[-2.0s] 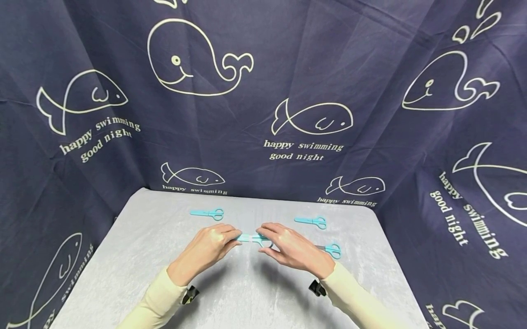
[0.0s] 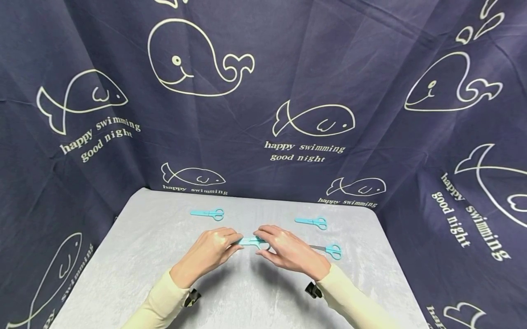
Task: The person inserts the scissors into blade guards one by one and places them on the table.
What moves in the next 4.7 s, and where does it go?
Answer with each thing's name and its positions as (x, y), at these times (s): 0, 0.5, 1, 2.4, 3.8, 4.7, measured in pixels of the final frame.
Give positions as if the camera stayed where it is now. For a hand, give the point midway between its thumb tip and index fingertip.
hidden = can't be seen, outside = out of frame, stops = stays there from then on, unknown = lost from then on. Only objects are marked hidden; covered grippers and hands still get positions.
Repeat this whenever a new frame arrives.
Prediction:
blue scissors with blade guard: (254, 241) (250, 243) (242, 244) (225, 245) (204, 247) (199, 248)
left hand: (247, 245) (245, 247) (237, 247) (220, 248) (200, 250) (196, 251)
right hand: (259, 245) (257, 247) (249, 249) (237, 246) (316, 246) (338, 248)

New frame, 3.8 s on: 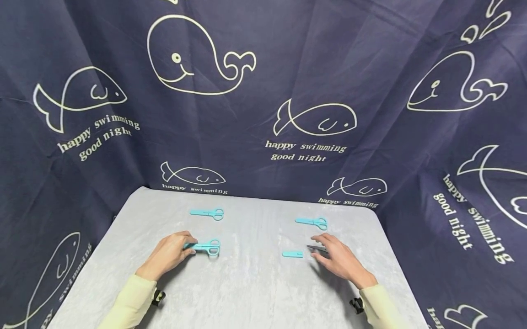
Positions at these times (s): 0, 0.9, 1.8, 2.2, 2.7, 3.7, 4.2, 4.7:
left hand: (199, 250) (196, 251) (192, 251) stops
right hand: (316, 247) (338, 248) (336, 251) stops

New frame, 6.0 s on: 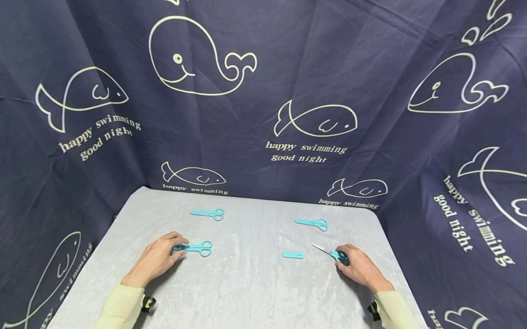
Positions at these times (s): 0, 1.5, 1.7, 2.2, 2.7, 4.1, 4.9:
blue-handled scissors: (333, 254) (334, 251) (334, 251) (337, 247) (339, 246) (337, 243) (335, 241)
left hand: (191, 249) (231, 253) (240, 254) (267, 253) (288, 252) (298, 252) (297, 258)
right hand: (342, 259) (342, 256) (343, 255) (345, 253) stops

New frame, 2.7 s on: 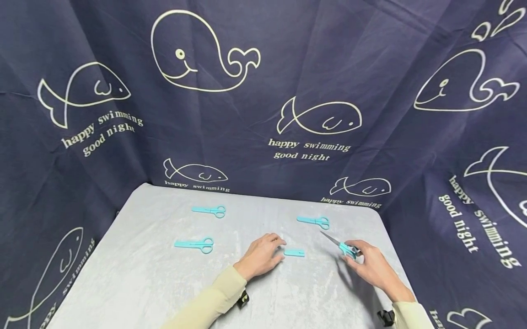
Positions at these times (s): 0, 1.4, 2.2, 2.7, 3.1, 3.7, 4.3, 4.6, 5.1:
blue-handled scissors: (341, 245) (340, 242) (337, 241) (334, 241) (330, 240) (328, 241) (328, 241) (325, 242) (320, 240)
blue blade guard: (294, 253) (295, 253) (295, 254) (293, 255) (288, 256) (274, 256) (250, 246) (234, 242) (219, 236)
left hand: (290, 250) (300, 251) (298, 256) (296, 257) (292, 256) (277, 257) (252, 248) (235, 244) (219, 238)
right hand: (350, 251) (349, 248) (347, 248) (343, 247) (340, 246) (339, 247) (339, 248) (337, 249) (332, 247)

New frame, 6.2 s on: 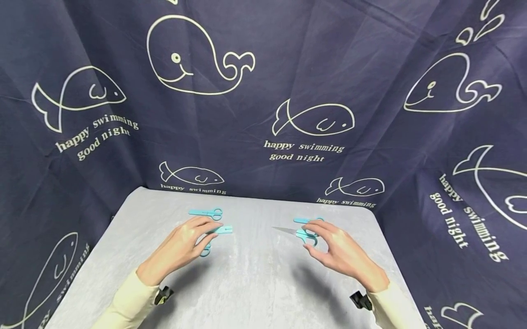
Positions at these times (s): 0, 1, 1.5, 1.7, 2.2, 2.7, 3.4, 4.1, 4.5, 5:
blue-handled scissors: (298, 233) (282, 232) (278, 232) (277, 233) (276, 234) (274, 234) (272, 236) (269, 236) stops
blue blade guard: (223, 229) (235, 229) (241, 229) (241, 230) (243, 231) (244, 232) (246, 234) (247, 235) stops
left hand: (223, 231) (235, 231) (240, 232) (240, 232) (243, 234) (244, 234) (245, 235) (246, 236) stops
right hand: (308, 237) (295, 237) (291, 237) (290, 238) (288, 238) (287, 239) (285, 239) (282, 240) stops

